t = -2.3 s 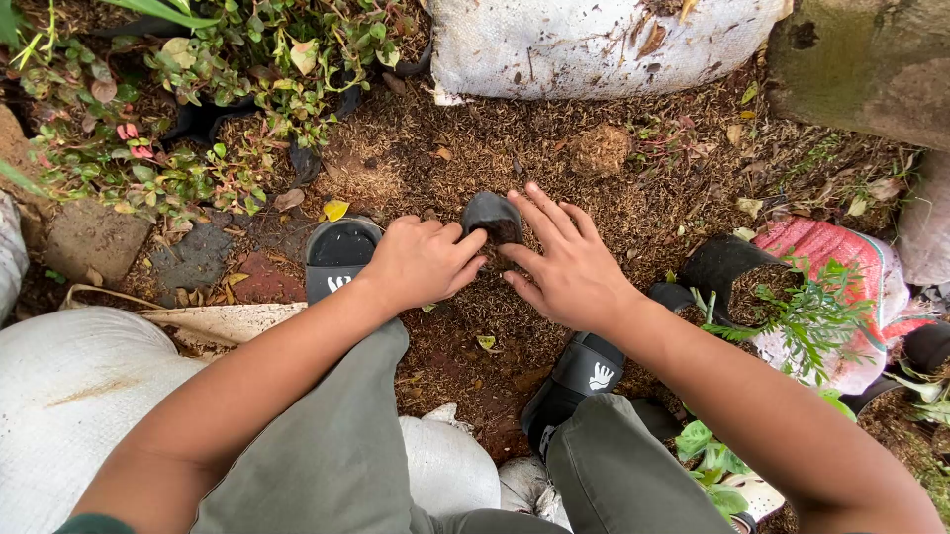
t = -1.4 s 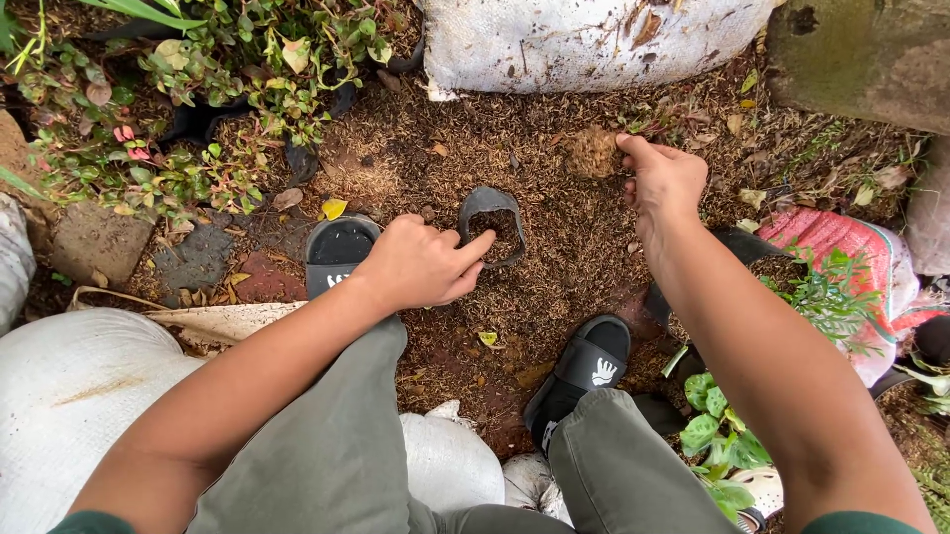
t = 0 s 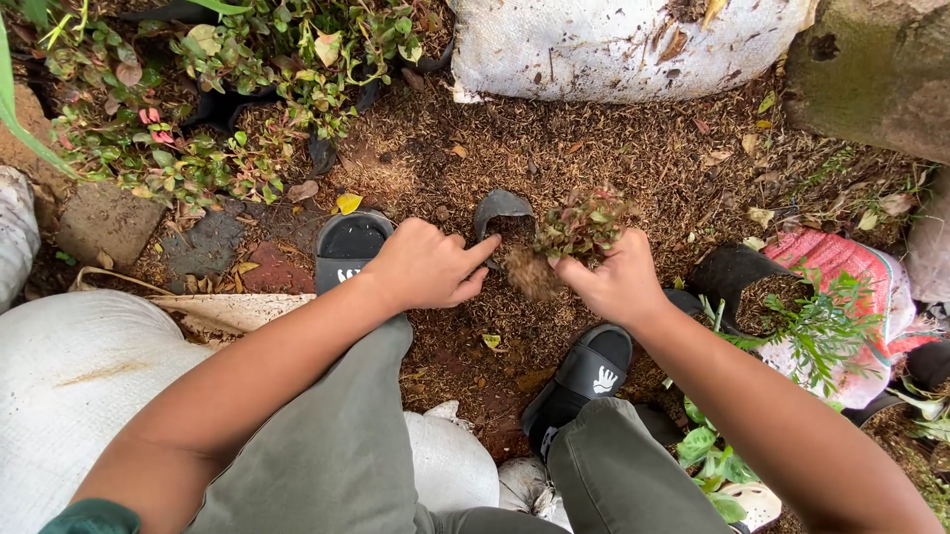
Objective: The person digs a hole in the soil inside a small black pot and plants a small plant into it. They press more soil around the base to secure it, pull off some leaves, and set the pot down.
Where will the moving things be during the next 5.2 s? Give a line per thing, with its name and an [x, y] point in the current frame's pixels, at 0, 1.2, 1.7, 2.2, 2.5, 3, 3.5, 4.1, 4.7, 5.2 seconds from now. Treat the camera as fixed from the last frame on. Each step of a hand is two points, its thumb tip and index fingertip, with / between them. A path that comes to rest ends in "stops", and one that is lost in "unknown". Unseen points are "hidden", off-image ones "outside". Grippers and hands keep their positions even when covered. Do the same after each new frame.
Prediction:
small black pot: [503, 223] [498, 223] [502, 223] [498, 218] [499, 218] [496, 221] [499, 223] [502, 226] [493, 241] [499, 235]
small plant with reddish-green leaves: [567, 240] [511, 280] [512, 272] [527, 258] [523, 261] [518, 272] [525, 270] [520, 267] [534, 264] [480, 252]
left hand: [484, 272]/[494, 239] [479, 265]/[466, 259] [479, 261]/[484, 252] [491, 258]/[495, 230] [488, 254]/[494, 225] [486, 263]/[502, 229] [484, 269]/[499, 233] [481, 264]/[496, 232] [489, 271]/[507, 199] [501, 263]/[502, 194]
right hand: [558, 256]/[556, 246] [529, 265]/[512, 247] [531, 255]/[521, 246] [522, 272]/[531, 244] [536, 281]/[527, 242] [510, 287]/[499, 242] [576, 240]/[577, 209] [525, 266]/[535, 233] [544, 275]/[535, 243] [576, 225]/[570, 214]

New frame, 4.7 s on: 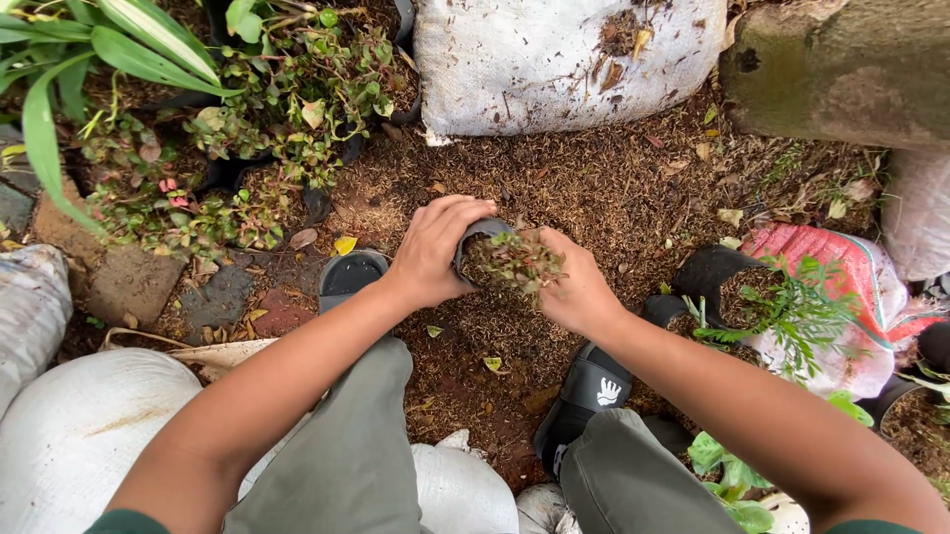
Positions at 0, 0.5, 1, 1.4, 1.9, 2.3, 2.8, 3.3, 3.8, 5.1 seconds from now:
small black pot: [485, 251] [486, 242] [450, 202] [439, 215] [479, 246] [522, 321] [578, 380] [562, 346] [552, 335] [569, 367]
small plant with reddish-green leaves: [518, 261] [464, 243] [431, 221] [434, 219] [476, 169] [536, 264] [595, 349] [590, 323] [577, 287] [582, 324]
left hand: [486, 280]/[492, 210] [493, 268]/[484, 204] [479, 234]/[439, 164] [490, 246]/[450, 160] [518, 304]/[484, 170] [565, 386]/[515, 232] [632, 417]/[584, 321] [598, 382]/[552, 293] [604, 368]/[553, 293] [618, 388]/[571, 313]
right hand: [536, 278]/[524, 250] [557, 227]/[551, 219] [507, 312]/[475, 284] [553, 292]/[517, 283] [605, 323]/[600, 281] [641, 366]/[639, 316] [712, 443]/[702, 374] [712, 475]/[708, 373] [728, 473]/[744, 373] [720, 463]/[756, 431]

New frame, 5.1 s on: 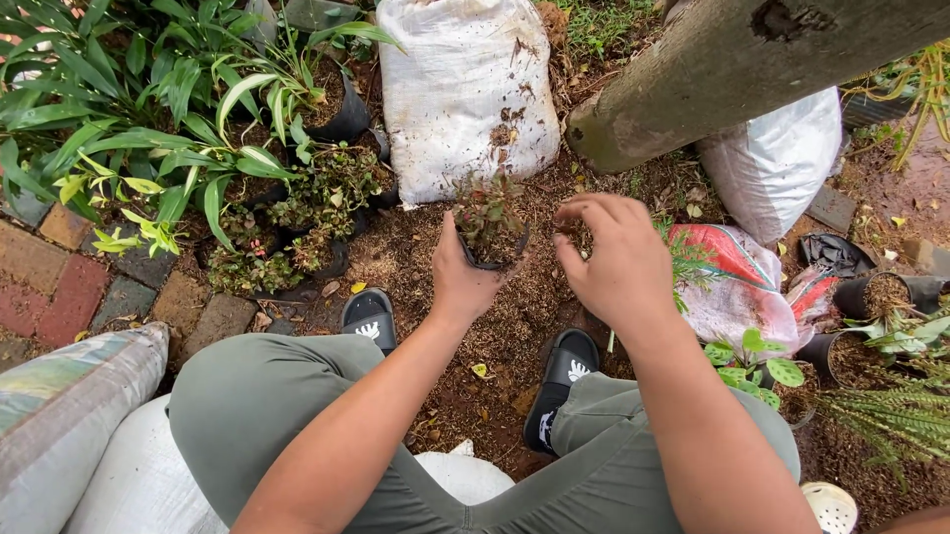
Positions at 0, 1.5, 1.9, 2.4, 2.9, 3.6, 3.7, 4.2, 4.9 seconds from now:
small black pot: [491, 245] [501, 242] [515, 246] [525, 254] [515, 249] [521, 248] [523, 246] [519, 248] [470, 212]
small plant with reddish-green leaves: [488, 215] [503, 201] [514, 212] [522, 218] [531, 206] [536, 195] [540, 195] [527, 209] [466, 174]
left hand: [522, 252]/[481, 210] [537, 259]/[502, 210] [545, 271]/[506, 206] [549, 291]/[527, 220] [541, 277]/[510, 215] [548, 280]/[516, 215] [547, 278]/[519, 210] [545, 286]/[525, 207] [456, 195]/[466, 171]
right hand: [556, 237]/[564, 216] [546, 252]/[540, 233] [552, 235]/[564, 209] [565, 234]/[558, 206] [526, 251]/[548, 217] [543, 243]/[547, 213] [543, 241]/[547, 211] [547, 251]/[540, 206] [573, 209]/[579, 193]

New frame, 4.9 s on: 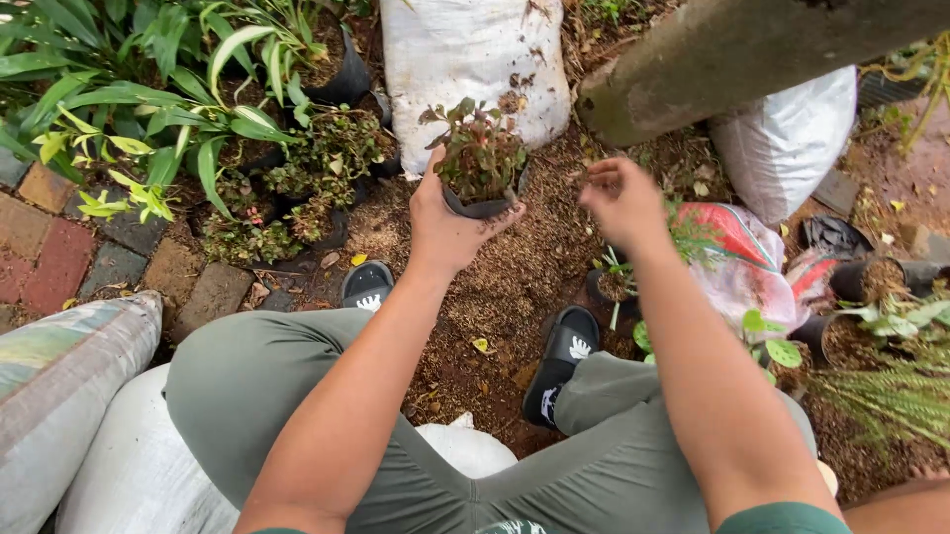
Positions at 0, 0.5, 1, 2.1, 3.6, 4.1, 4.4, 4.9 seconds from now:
small black pot: [482, 190] [468, 190] [462, 196] [485, 198] [510, 226] [508, 231] [503, 220] [498, 213]
small plant with reddish-green leaves: [479, 148] [480, 154] [472, 167] [490, 148] [514, 171] [509, 176] [499, 174] [495, 168]
left hand: [470, 170]/[477, 145] [504, 206]/[460, 153] [501, 205]/[450, 154] [516, 218]/[472, 176] [537, 257]/[503, 209] [530, 244]/[507, 201] [482, 196]/[502, 191] [525, 239]/[493, 181]
right hand: [583, 190]/[589, 174] [489, 274]/[486, 260] [452, 274]/[448, 265] [535, 233]/[534, 205] [545, 249]/[518, 203] [539, 262]/[519, 200] [550, 239]/[535, 201] [559, 243]/[543, 194]

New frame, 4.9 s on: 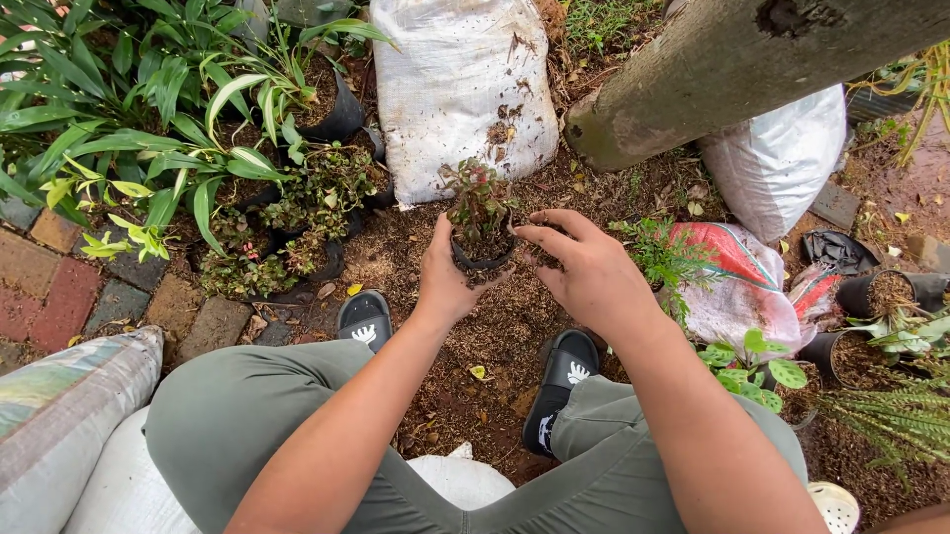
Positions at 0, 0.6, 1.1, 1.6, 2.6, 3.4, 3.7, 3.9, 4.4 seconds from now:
small black pot: [482, 246] [483, 249] [495, 253] [525, 256] [504, 255] stops
small plant with reddish-green leaves: [478, 203] [484, 208] [498, 219] [538, 219] [510, 220] [514, 214] [511, 212] [521, 219] [523, 220]
left hand: [510, 271]/[477, 216] [510, 274]/[472, 213] [507, 286]/[478, 217] [451, 285]/[485, 215] [525, 281]/[501, 215] [520, 279]/[497, 214] [522, 280]/[497, 215] [522, 285]/[501, 218] [523, 286]/[503, 221]
right hand: [539, 276]/[520, 229] [508, 273]/[515, 240] [530, 252]/[531, 243] [571, 234]/[575, 254] [541, 250]/[547, 222] [520, 262]/[548, 199] [519, 256]/[552, 214] [519, 259]/[558, 204] [515, 264]/[553, 204]

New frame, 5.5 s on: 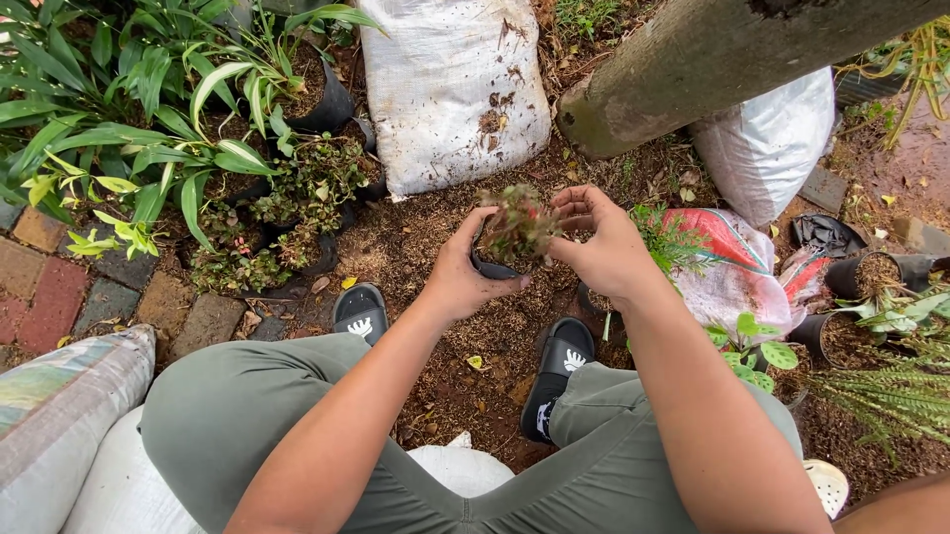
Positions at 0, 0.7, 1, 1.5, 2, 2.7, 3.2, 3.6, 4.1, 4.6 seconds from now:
small plant with reddish-green leaves: [520, 227] [512, 218] [502, 235] [502, 232] [503, 229] [511, 230] [508, 235] [507, 252] [514, 244] [516, 227]
left hand: [530, 285]/[508, 216] [490, 253]/[500, 207] [483, 247]/[501, 208] [480, 243]/[493, 210] [479, 250]/[492, 216] [471, 243]/[497, 205] [477, 231]/[496, 212] [490, 236]/[508, 225] [484, 237]/[504, 217] [482, 235]/[502, 211]
right hand: [542, 248]/[551, 209] [526, 248]/[527, 212] [518, 250]/[519, 211] [534, 233]/[518, 211] [530, 234]/[516, 219] [531, 230]/[514, 214] [531, 230]/[513, 218] [524, 233]/[511, 232] [524, 239]/[511, 227] [534, 219]/[514, 216]

